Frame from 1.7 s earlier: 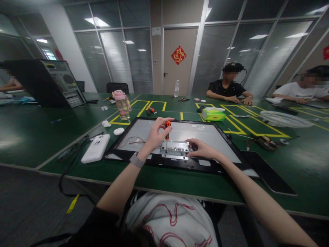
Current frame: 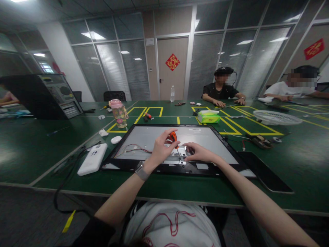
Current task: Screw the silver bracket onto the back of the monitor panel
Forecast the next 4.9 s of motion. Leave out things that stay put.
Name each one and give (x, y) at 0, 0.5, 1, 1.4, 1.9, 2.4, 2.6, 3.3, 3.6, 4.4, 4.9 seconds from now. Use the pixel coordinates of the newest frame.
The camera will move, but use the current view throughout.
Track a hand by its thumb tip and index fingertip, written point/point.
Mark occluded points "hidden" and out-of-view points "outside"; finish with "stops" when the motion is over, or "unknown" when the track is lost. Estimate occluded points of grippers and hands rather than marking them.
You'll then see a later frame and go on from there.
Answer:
left hand: (178, 142)/(177, 130) (185, 144)/(185, 132) (177, 129)/(183, 126) (175, 131)/(180, 128) (176, 131)/(180, 128) (177, 131)/(180, 128) (173, 130)/(180, 128) (177, 133)/(178, 129) (175, 131)/(178, 127) stops

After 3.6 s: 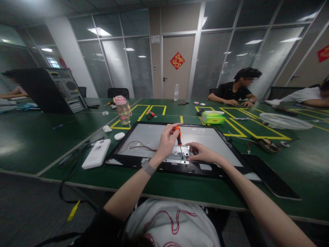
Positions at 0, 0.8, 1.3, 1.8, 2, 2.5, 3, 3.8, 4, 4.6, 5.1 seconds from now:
left hand: (179, 130)/(183, 125) (180, 130)/(182, 127) (180, 129)/(184, 126) (179, 129)/(181, 125) (181, 130)/(182, 129) (178, 127)/(183, 124) (178, 128)/(184, 123) (179, 129)/(184, 125) (181, 130)/(184, 127) (185, 134)/(187, 127) (183, 132)/(186, 125)

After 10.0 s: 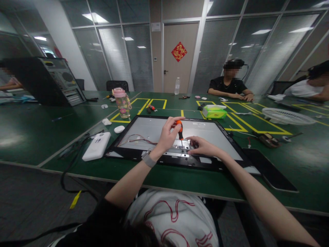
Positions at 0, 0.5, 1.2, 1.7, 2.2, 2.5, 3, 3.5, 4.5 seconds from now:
orange and black screwdriver: (181, 135) (180, 134) (170, 128) (171, 129) (167, 134) (167, 133) (165, 134) stops
left hand: (180, 124)/(185, 120) (180, 123)/(185, 116) (178, 123)/(174, 114) (179, 126)/(177, 118) (167, 118)/(173, 120) (173, 120)/(174, 118) (167, 123)/(169, 118) (166, 122)/(171, 117) (168, 124)/(170, 119)

